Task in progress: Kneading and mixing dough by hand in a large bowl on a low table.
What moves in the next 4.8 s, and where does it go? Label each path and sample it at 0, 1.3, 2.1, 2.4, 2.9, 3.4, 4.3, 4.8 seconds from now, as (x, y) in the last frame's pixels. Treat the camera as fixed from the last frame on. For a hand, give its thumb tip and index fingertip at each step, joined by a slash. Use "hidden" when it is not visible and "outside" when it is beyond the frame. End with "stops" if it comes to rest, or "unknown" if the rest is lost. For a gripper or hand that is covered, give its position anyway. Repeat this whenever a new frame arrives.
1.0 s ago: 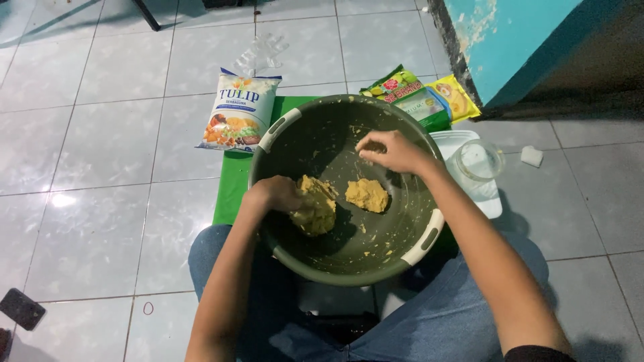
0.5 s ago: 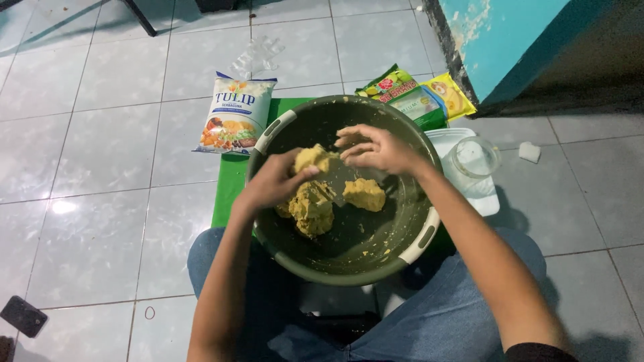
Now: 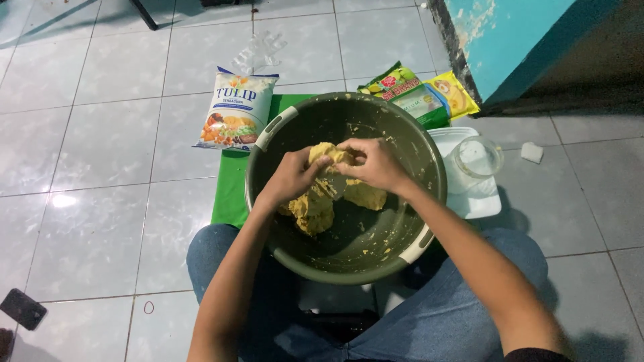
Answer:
small piece of yellow dough: (327, 155) (337, 167) (338, 165) (358, 144) (387, 180) (384, 174) (379, 164) (381, 165)
left hand: (331, 159)/(322, 169) (334, 173)/(320, 189) (338, 175)/(330, 180) (314, 147)/(320, 153) (332, 174)/(331, 142) (326, 177)/(331, 147) (290, 203)/(286, 201) (304, 224)/(294, 205)
right hand: (338, 170)/(338, 152) (340, 172)/(335, 160) (336, 184)/(329, 154) (358, 151)/(356, 139) (348, 163)/(341, 138) (341, 164)/(334, 165) (371, 173)/(372, 161) (370, 169)/(372, 158)

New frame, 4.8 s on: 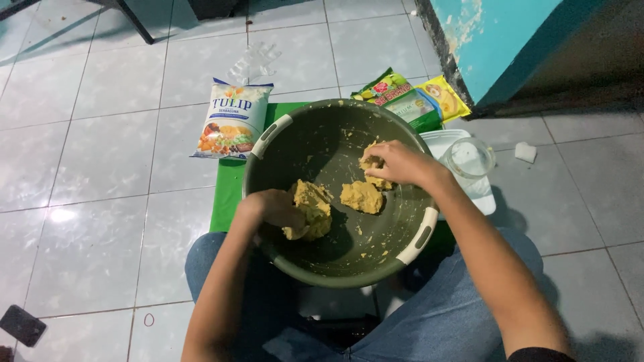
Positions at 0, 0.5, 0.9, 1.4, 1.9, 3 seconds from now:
small piece of yellow dough: (374, 168) (352, 161) (371, 162) (370, 164) (371, 151) (372, 162)
left hand: (301, 228)/(290, 211) (317, 175)/(329, 165) (302, 220)/(312, 190) (310, 217)/(301, 202) (329, 199)/(326, 176) (302, 222)/(305, 195)
right hand: (364, 173)/(366, 162) (345, 173)/(342, 158) (373, 181)/(365, 159) (361, 179)/(363, 167) (351, 194)/(337, 161) (370, 174)/(367, 161)

